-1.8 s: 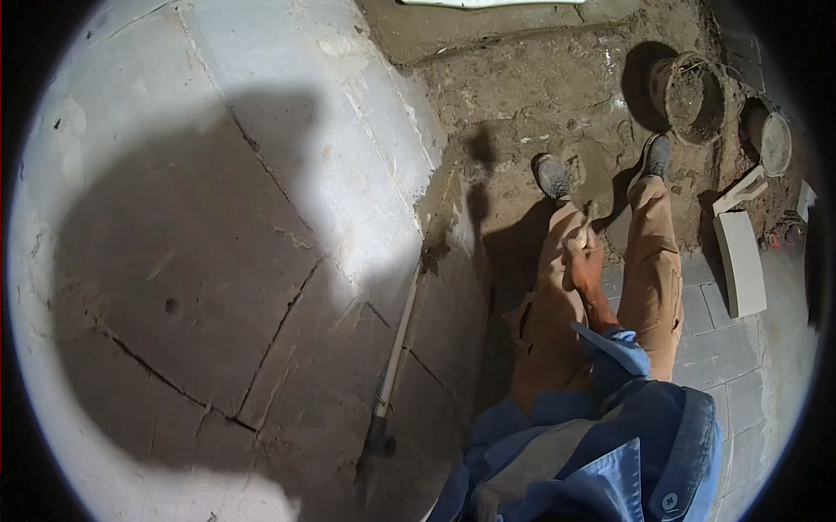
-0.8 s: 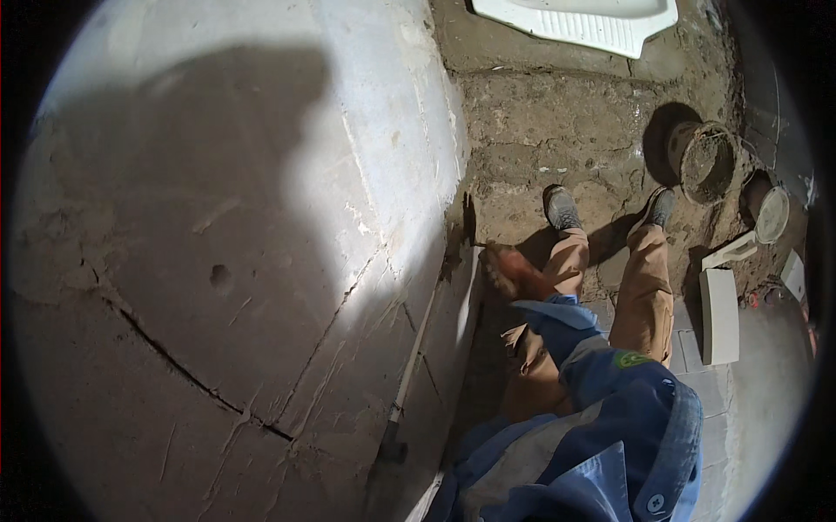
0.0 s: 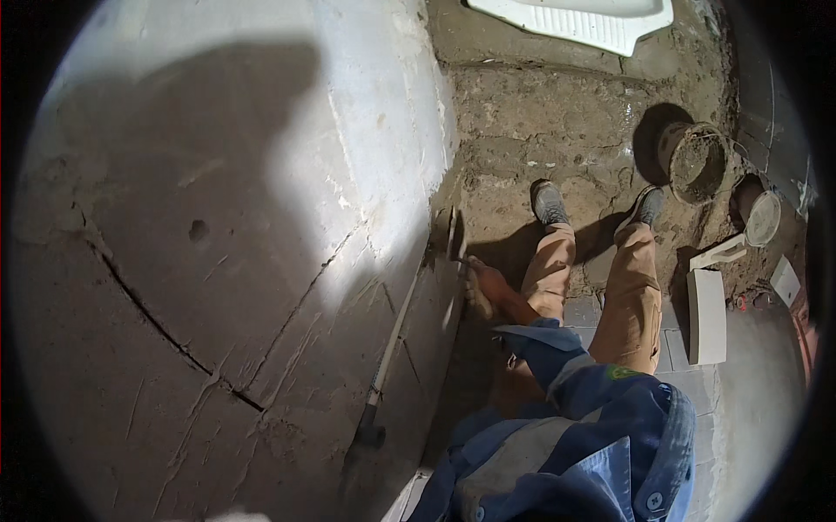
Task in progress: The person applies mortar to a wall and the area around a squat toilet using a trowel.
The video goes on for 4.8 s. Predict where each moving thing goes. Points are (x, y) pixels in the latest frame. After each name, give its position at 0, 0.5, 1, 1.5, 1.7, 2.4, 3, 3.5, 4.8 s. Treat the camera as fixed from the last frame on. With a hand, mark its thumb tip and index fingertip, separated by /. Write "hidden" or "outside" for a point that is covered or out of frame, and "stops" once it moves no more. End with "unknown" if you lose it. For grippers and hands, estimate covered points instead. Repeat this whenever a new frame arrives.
metal trowel with wooden handle: (456, 244) (457, 282) (430, 288) (451, 285) (460, 249) (456, 258) (465, 252) (452, 237) (464, 289)
right hand: (467, 270)/(463, 278) (467, 305)/(463, 307) (459, 324)/(453, 326) (463, 317)/(464, 310) (476, 279)/(477, 283) (466, 289)/(475, 292) (474, 279)/(476, 276) (462, 262)/(457, 270) (483, 316)/(485, 329)

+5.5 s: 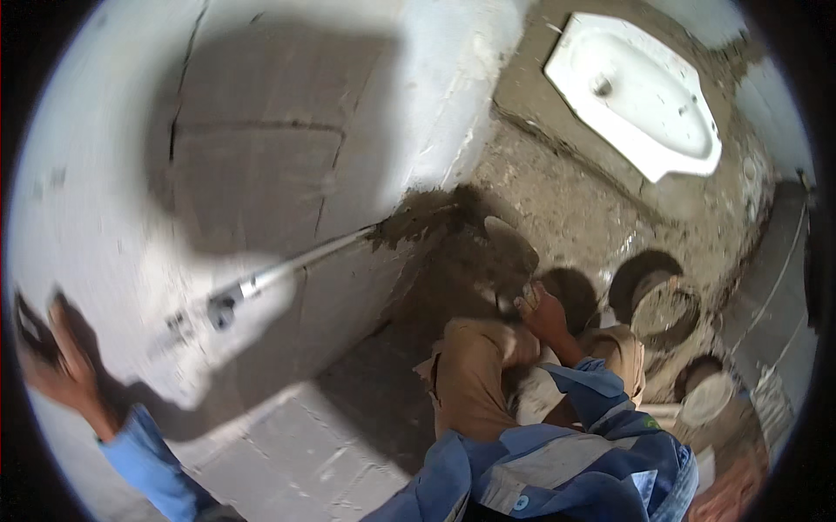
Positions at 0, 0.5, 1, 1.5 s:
metal trowel with wooden handle: (512, 254) (496, 203) (439, 226) (442, 223)
left hand: (47, 310)/(30, 300) (177, 380)/(147, 398) (179, 372)/(149, 400) unknown
right hand: (517, 309)/(534, 289) (501, 243)/(510, 237) (450, 265)/(456, 253) (462, 261)/(469, 252)

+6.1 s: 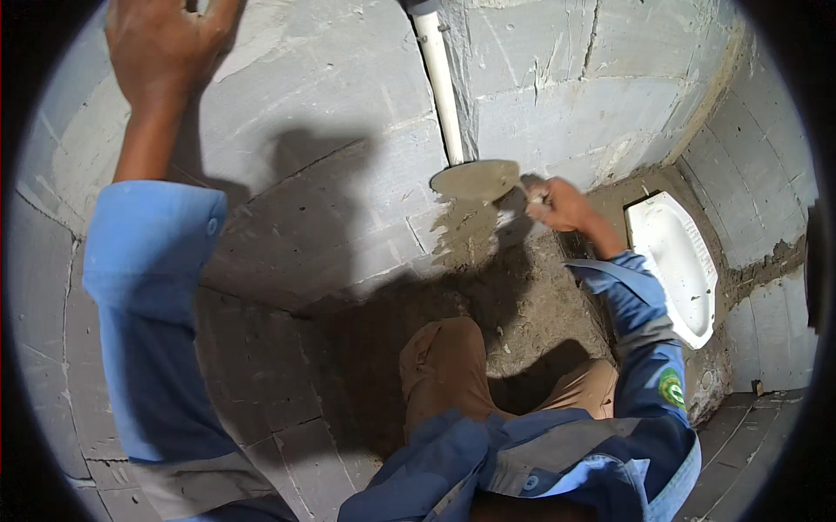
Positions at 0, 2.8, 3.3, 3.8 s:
metal trowel with wooden handle: (483, 180) (590, 485) (619, 380) (463, 237)
right hand: (528, 211)/(531, 200) (566, 502)/(565, 504) (601, 421)/(593, 399) (407, 270)/(419, 267)

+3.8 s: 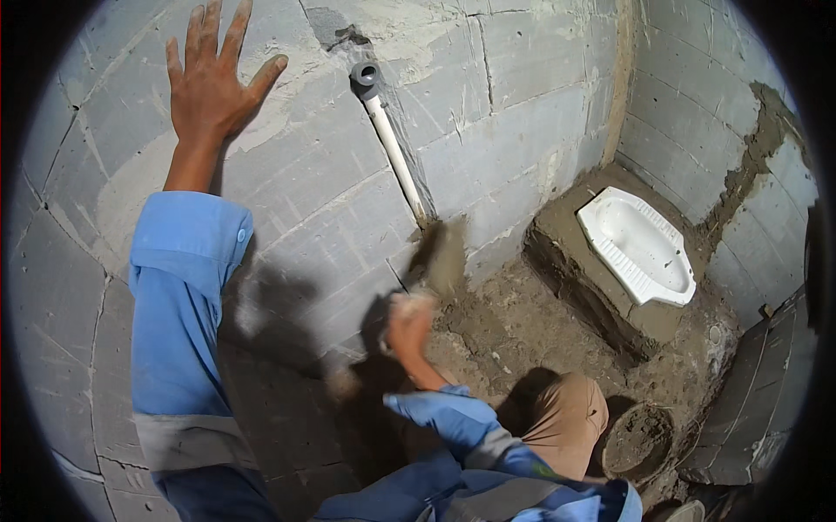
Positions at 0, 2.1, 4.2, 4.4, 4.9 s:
metal trowel with wooden handle: (440, 265) (650, 419) (619, 470) (608, 461) (612, 457)
left hand: (285, 59)/(258, 1) (267, 63)/(256, 24) unknown
right hand: (400, 300)/(410, 298) (623, 446)/(628, 440) (630, 482)/(626, 480) (605, 477)/(603, 476) (623, 465)/(624, 460)

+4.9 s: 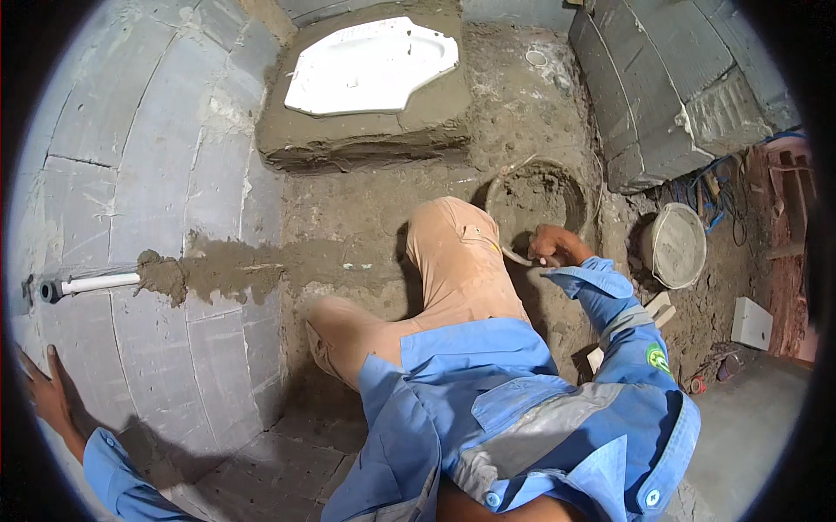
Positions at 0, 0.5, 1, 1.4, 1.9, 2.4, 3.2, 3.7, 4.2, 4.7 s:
metal trowel with wooden handle: (519, 248) (518, 214) (300, 204) (154, 308) (297, 253) (190, 266) (193, 266) (120, 230) (471, 160) (535, 206)
right hand: (539, 246)/(533, 240) (526, 249)/(535, 234) (312, 272)/(299, 221) (180, 348)/(180, 330) (330, 299)/(339, 291) (204, 247)/(203, 233) (214, 253)/(216, 242) (141, 208)/(152, 188) (489, 214)/(496, 209) (536, 236)/(537, 231)

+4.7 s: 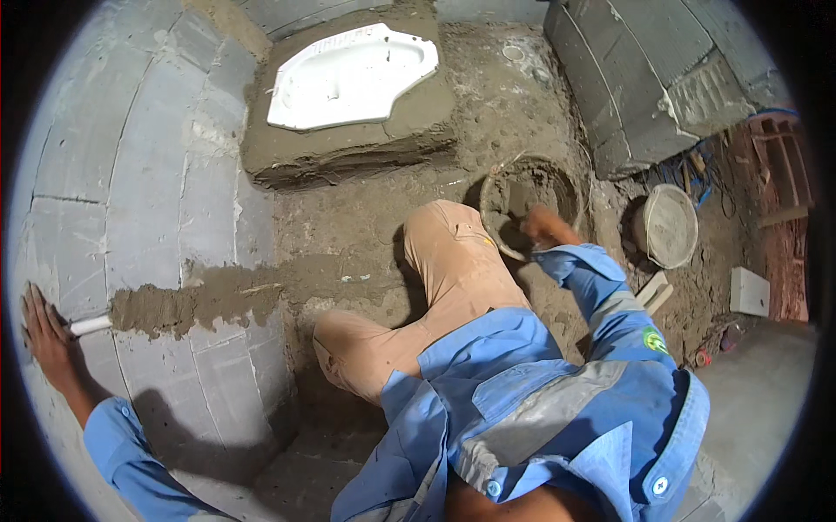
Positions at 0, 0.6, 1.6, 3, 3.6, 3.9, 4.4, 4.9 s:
metal trowel with wooden handle: (522, 202) (488, 196) (285, 371) (432, 197) (169, 369) (270, 398) (545, 203) (502, 224)
right hand: (526, 231)/(527, 226) (496, 242)/(500, 237) (311, 380)/(294, 362) (457, 246)/(450, 238) (161, 363)/(158, 347) (316, 432)/(313, 426) (550, 243)/(559, 239) (518, 252)/(517, 247)

